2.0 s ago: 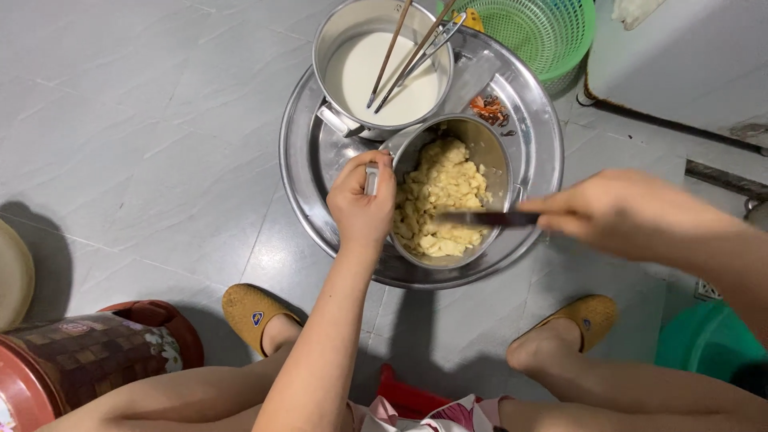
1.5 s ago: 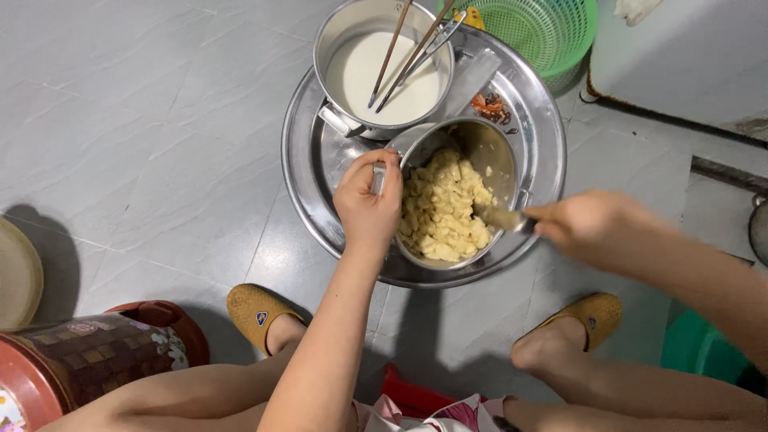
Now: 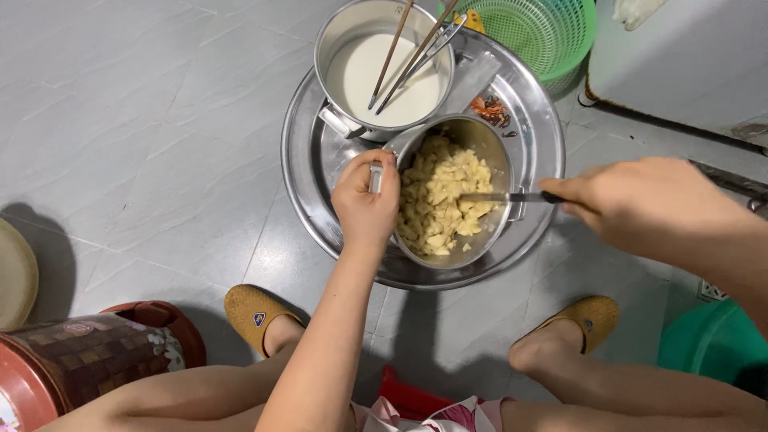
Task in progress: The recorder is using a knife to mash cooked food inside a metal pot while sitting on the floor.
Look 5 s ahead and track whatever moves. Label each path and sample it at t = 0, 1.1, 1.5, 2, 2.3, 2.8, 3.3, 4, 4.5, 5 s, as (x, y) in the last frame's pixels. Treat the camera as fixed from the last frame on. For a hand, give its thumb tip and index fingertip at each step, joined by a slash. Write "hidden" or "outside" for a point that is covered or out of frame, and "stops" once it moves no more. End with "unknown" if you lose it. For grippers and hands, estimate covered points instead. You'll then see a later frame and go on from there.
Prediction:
black-handled knife: (518, 197) (524, 212) (529, 227) (507, 200) (508, 203) (511, 210) (509, 217) (512, 224) (488, 241) (477, 254)
right hand: (569, 208)/(536, 185) (541, 215)/(524, 199) (542, 231)/(524, 220) (523, 212)/(508, 201) (555, 229)/(521, 199) (558, 220)/(513, 203) (564, 218)/(513, 206) (557, 225)/(521, 213) (498, 255)/(473, 235) (502, 262)/(477, 243)

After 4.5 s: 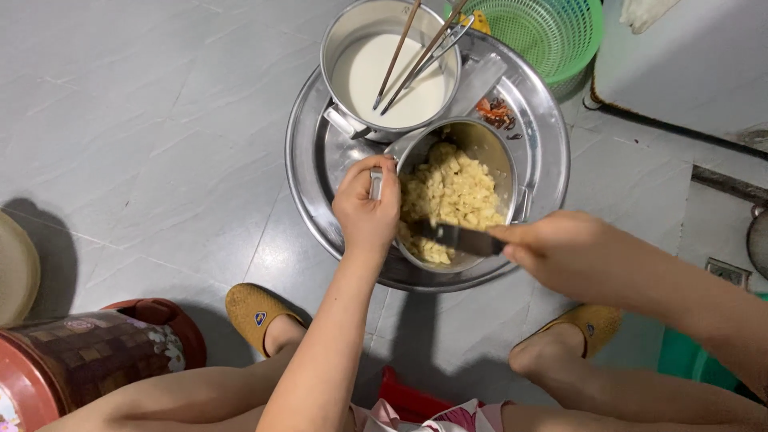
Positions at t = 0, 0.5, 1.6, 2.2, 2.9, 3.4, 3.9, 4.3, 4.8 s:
black-handled knife: (490, 245) (479, 258) (483, 235) (485, 220) (499, 222) (499, 249) (514, 161) (519, 165) (520, 185)
right hand: (500, 259)/(475, 238) (504, 266)/(479, 246) (498, 252)/(478, 226) (513, 249)/(487, 225) (554, 238)/(513, 220) (530, 266)/(529, 263) (545, 185)/(518, 163) (545, 182)/(533, 166) (546, 199)/(521, 177)

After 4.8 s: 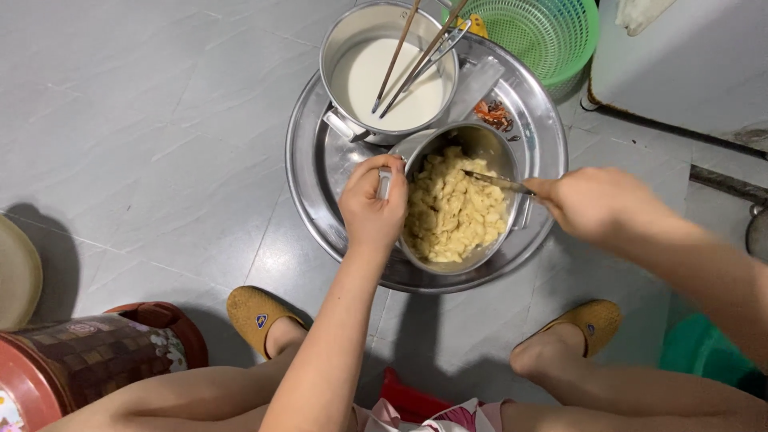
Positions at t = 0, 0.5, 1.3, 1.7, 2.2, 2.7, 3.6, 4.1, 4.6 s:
black-handled knife: (521, 187) (529, 209) (538, 238) (514, 214) (497, 243) (493, 242) (510, 230) (510, 208) (519, 218)
left hand: (398, 166)/(397, 173) (402, 165)/(400, 175) (390, 167)/(391, 174) (388, 168)/(391, 178) (380, 168)/(383, 173) (384, 165)/(385, 173) (393, 165)/(393, 176) stops
right hand: (547, 201)/(522, 180) (552, 220)/(538, 204) (541, 234)/(528, 233) (524, 224)/(512, 208) (504, 254)/(490, 234) (521, 252)/(494, 241) (532, 236)/(514, 221) (542, 217)/(518, 206) (542, 219)/(520, 211)

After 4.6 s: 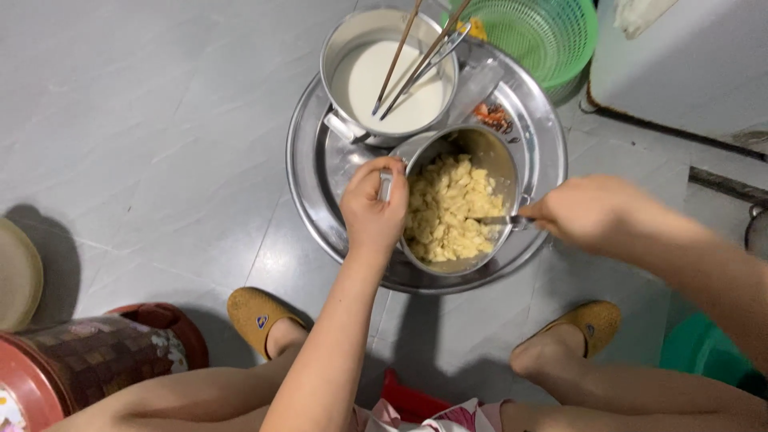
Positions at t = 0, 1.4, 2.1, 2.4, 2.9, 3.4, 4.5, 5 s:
black-handled knife: (518, 220) (518, 174) (536, 178) (536, 240) (512, 202) (509, 237) (501, 227) (534, 183)
right hand: (542, 221)/(520, 212) (552, 193)/(529, 174) (557, 194)/(543, 178) (540, 237)/(527, 235) (522, 218)/(510, 193) (526, 253)/(505, 226) (546, 237)/(516, 228) (556, 203)/(540, 184)

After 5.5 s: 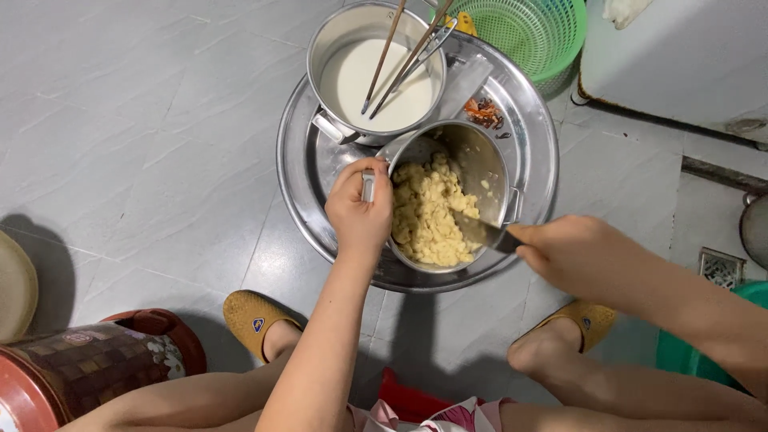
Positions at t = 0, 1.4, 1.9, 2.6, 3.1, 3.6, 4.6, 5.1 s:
black-handled knife: (506, 241) (499, 230) (514, 226) (514, 226) (514, 226) (514, 226) (506, 212) (515, 181)
right hand: (519, 256)/(503, 230) (523, 243)/(496, 214) outside/(764, 169) outside (747, 166)/(734, 144) outside (531, 223)/(518, 203) (567, 205)/(539, 183)

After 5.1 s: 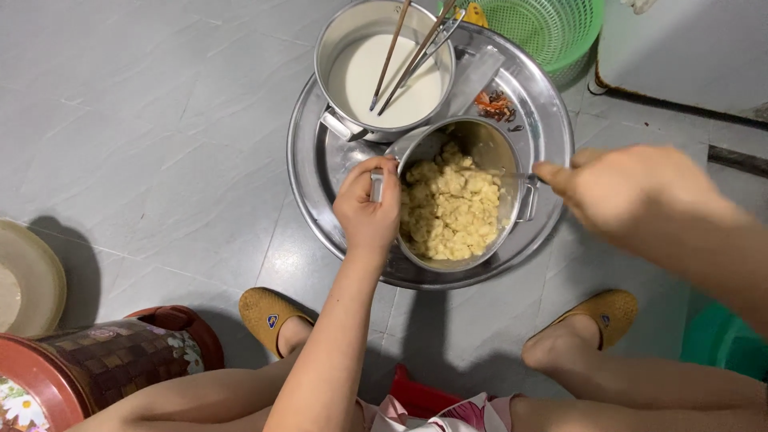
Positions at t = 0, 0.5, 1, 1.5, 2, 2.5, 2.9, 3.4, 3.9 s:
black-handled knife: (526, 175) (531, 193) (529, 213) (534, 170) (519, 212) (498, 242) (495, 243) (501, 217) (513, 235)
right hand: (580, 199)/(551, 177) (563, 203)/(540, 181) (565, 240)/(538, 222) (578, 194)/(536, 177) (544, 221)/(522, 204) (521, 249)/(495, 228) (526, 248)/(500, 230) (527, 238)/(528, 232) (529, 235)/(516, 226)

